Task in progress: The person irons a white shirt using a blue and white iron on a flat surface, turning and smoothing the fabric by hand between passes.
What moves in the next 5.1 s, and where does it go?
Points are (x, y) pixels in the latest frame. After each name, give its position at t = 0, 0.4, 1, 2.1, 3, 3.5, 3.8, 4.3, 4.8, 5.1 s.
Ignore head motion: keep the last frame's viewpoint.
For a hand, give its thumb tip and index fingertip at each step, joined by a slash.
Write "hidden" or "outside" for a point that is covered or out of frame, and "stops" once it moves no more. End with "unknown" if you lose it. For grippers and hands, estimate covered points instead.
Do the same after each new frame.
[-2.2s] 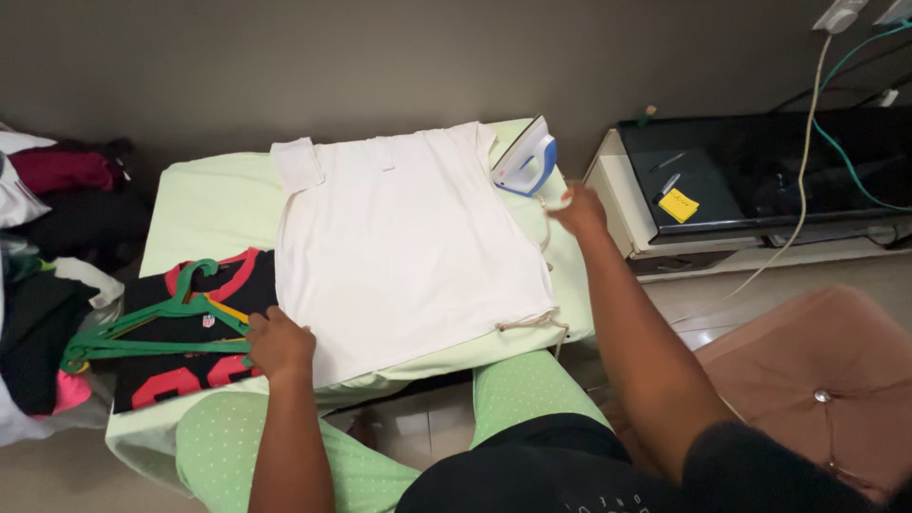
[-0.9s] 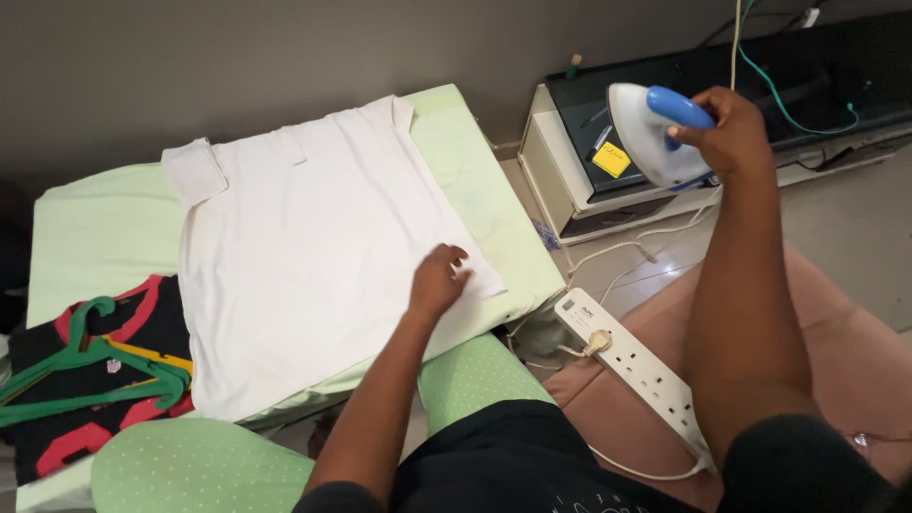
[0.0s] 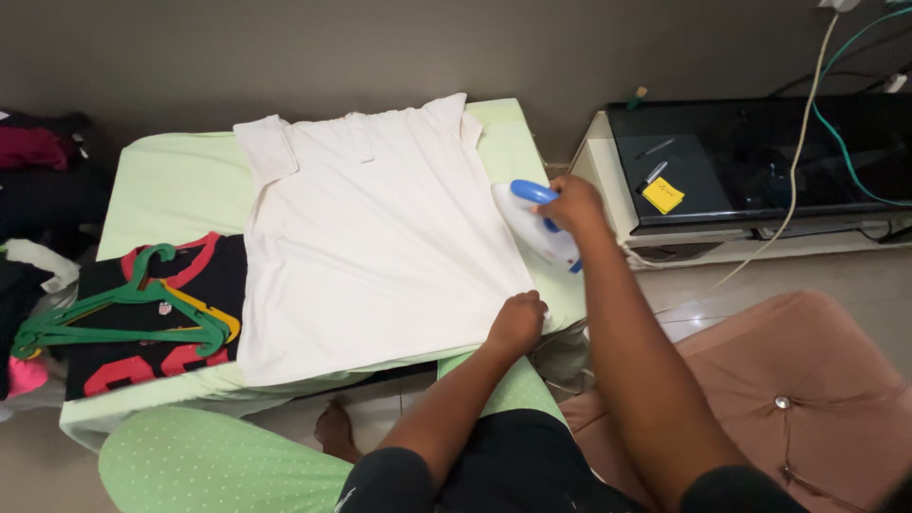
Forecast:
blue and white iron: (539, 224) (515, 261) (526, 261) (484, 276) (442, 273) (412, 278) (414, 267) (496, 231) (502, 213) (493, 189)
left hand: (538, 317)/(541, 317) (354, 291)/(343, 278) (271, 304)/(265, 287) (365, 322)/(327, 280) (363, 327)/(325, 283) (364, 328)/(327, 284) (365, 326)/(327, 283) (366, 328)/(328, 284) (366, 326)/(329, 283) (390, 316)/(361, 272)
right hand: (535, 215)/(550, 198) (504, 240)/(525, 233) (519, 243)/(541, 235) (474, 253)/(486, 233) (433, 253)/(441, 235) (399, 267)/(397, 249) (403, 255)/(400, 234) (503, 201)/(508, 199) (509, 185)/(512, 180) (500, 161)/(503, 157)

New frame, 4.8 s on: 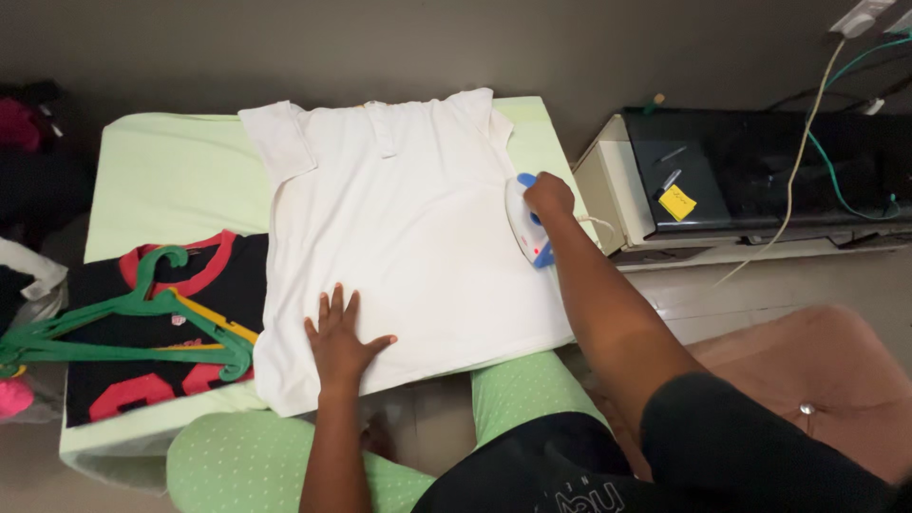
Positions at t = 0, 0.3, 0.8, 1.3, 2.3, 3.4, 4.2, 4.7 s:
blue and white iron: (530, 221) (519, 195) (523, 200) (545, 238) (556, 277) (526, 330) (494, 294) (457, 293)
left hand: (395, 341)/(352, 294) (419, 329)/(387, 281) (458, 330)/(432, 272) (461, 331)/(438, 272) (461, 330)/(438, 269) (332, 339)/(308, 324) stops
right hand: (536, 191)/(537, 186) (525, 166)/(526, 161) (517, 176)/(526, 164) (542, 215)/(548, 199) (550, 255)/(560, 241) (527, 351)/(496, 328) (482, 302)/(469, 273) (445, 303)/(432, 276)

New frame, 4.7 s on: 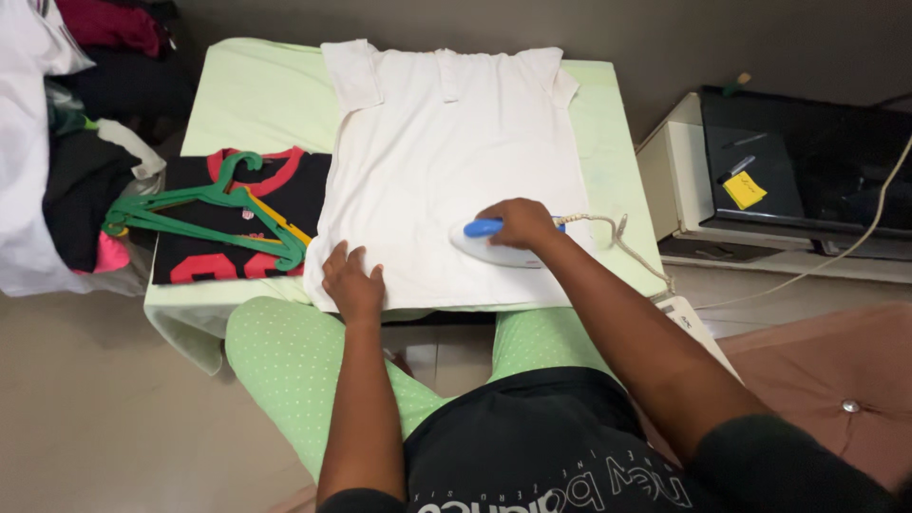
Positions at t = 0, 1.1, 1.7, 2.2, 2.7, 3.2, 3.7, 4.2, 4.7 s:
blue and white iron: (503, 239) (503, 214) (489, 193) (435, 228) (420, 220) (433, 188) (437, 219) (443, 206) (443, 206)
white polo shirt: (450, 180) (450, 180) (450, 180) (450, 180) (450, 180) (450, 180) (450, 180) (450, 180) (468, 189)
left hand: (380, 270)/(362, 252) (374, 275)/(358, 254) (370, 277)/(352, 253) (373, 274)/(350, 250) (373, 273)/(345, 251) (375, 273)/(349, 250) (368, 267)/(350, 251) (572, 173)/(569, 163) (621, 214)/(619, 207)
right hand: (491, 246)/(481, 221) (481, 206)/(481, 184) (468, 179)/(470, 156) (414, 233)/(405, 208) (396, 223)/(388, 199) (409, 179)/(411, 160) (419, 207)/(419, 190) (569, 131)/(577, 125) (573, 113)/(564, 108)

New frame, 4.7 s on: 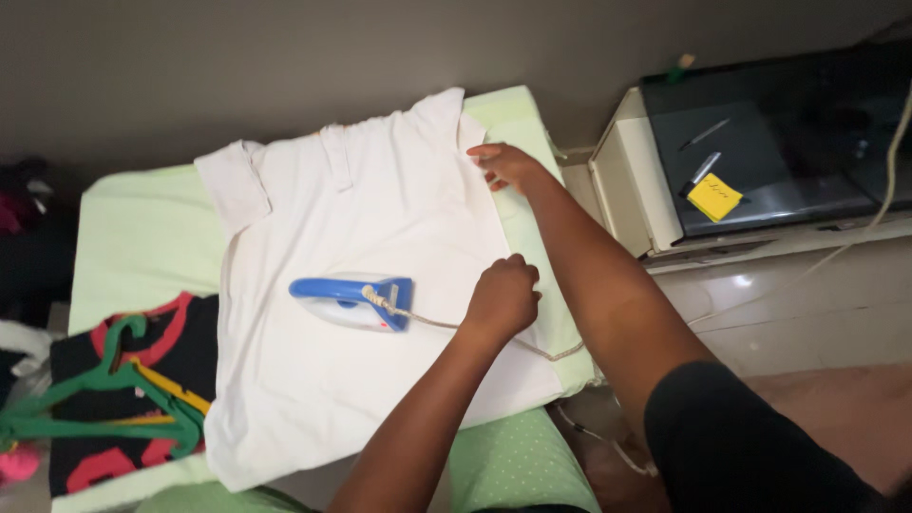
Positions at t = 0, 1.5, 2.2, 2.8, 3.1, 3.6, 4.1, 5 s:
blue and white iron: (353, 301) (353, 301) (353, 301) (353, 301) (353, 301) (398, 250) (400, 305) (460, 290)
white polo shirt: (368, 288) (406, 279) (419, 280) (396, 292) (402, 285) (370, 300) (376, 286) (363, 307)
left hand: (533, 294)/(530, 285) (562, 245)/(562, 241) (562, 377)/(565, 359) (579, 362)/(575, 351) (498, 352)/(498, 338) (273, 417)/(252, 404) (267, 403)/(251, 384) (367, 418)/(372, 415)
right hand: (478, 160)/(470, 154) (539, 115)/(533, 109) (572, 227)/(574, 216) (542, 265)/(545, 253) (452, 271)/(446, 246) (362, 266)/(350, 232) (362, 337)/(344, 314) (422, 308)/(419, 279)

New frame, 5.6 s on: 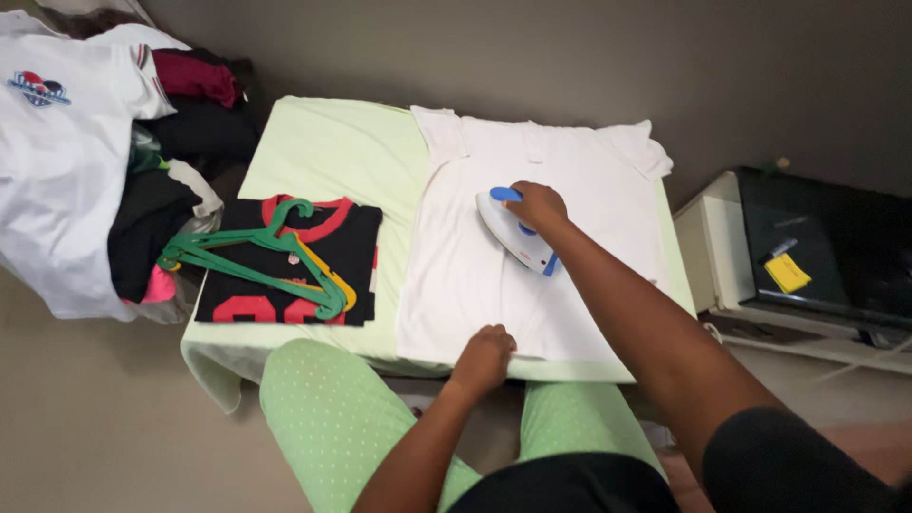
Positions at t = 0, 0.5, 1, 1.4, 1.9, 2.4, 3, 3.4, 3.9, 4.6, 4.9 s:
blue and white iron: (519, 231) (501, 201) (483, 198) (464, 249) (453, 250) (449, 243) (444, 279) (445, 278) (446, 307) (446, 337) (472, 327)
left hand: (506, 351)/(511, 351) (427, 267)/(417, 255) (419, 265)/(412, 258) (416, 277)/(401, 262) (398, 285)/(390, 271) (404, 290)/(398, 276) (398, 312)/(388, 299) (407, 321)/(392, 306) (407, 330)/(393, 315) (389, 278)/(376, 266) (426, 277)/(404, 254)
right hand: (504, 206)/(510, 191) (481, 187)/(483, 173) (464, 184)/(464, 169) (444, 230)/(447, 217) (427, 217)/(446, 218) (435, 209)/(441, 214) (419, 239)/(435, 237) (418, 245)/(434, 241) (415, 276)/(432, 270) (416, 315)/(430, 300) (445, 310)/(458, 292)

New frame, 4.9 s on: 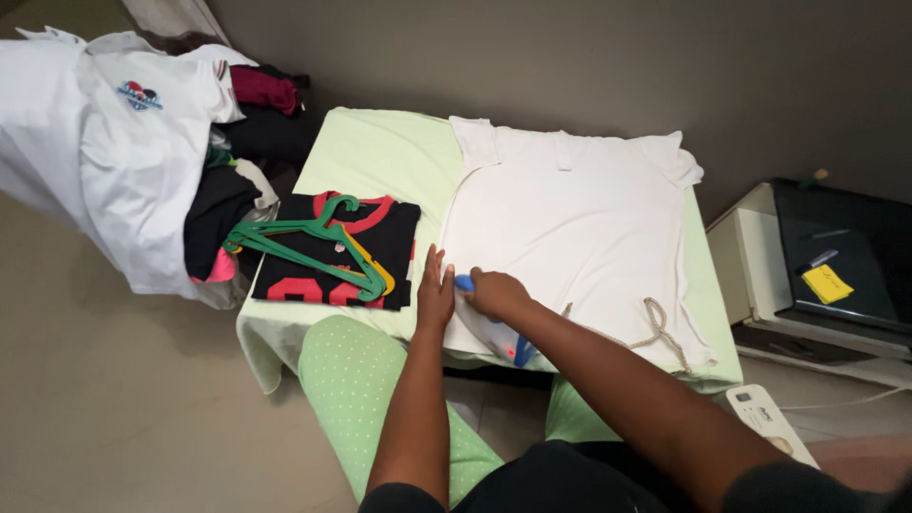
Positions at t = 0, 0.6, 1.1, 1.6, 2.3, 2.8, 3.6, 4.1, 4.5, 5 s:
blue and white iron: (490, 318) (534, 282) (573, 259) (618, 306) (588, 318) (591, 287) (604, 322) (555, 334) (571, 292) (568, 291)
left hand: (449, 268)/(429, 246) (457, 284)/(441, 255) (466, 298)/(453, 267) (459, 299)/(447, 269) (455, 298)/(445, 267) (458, 301)/(464, 270) (474, 310)/(464, 276) (468, 310)/(460, 277) (478, 315)/(466, 275) (478, 320)/(461, 276)
right hand: (465, 297)/(477, 282) (517, 251)/(534, 243) (560, 235)/(563, 223) (606, 300)/(601, 275) (568, 317)/(563, 295) (579, 277)/(579, 263) (604, 334)/(579, 311) (548, 346)/(527, 323) (561, 289)/(553, 265) (555, 288)/(553, 265)

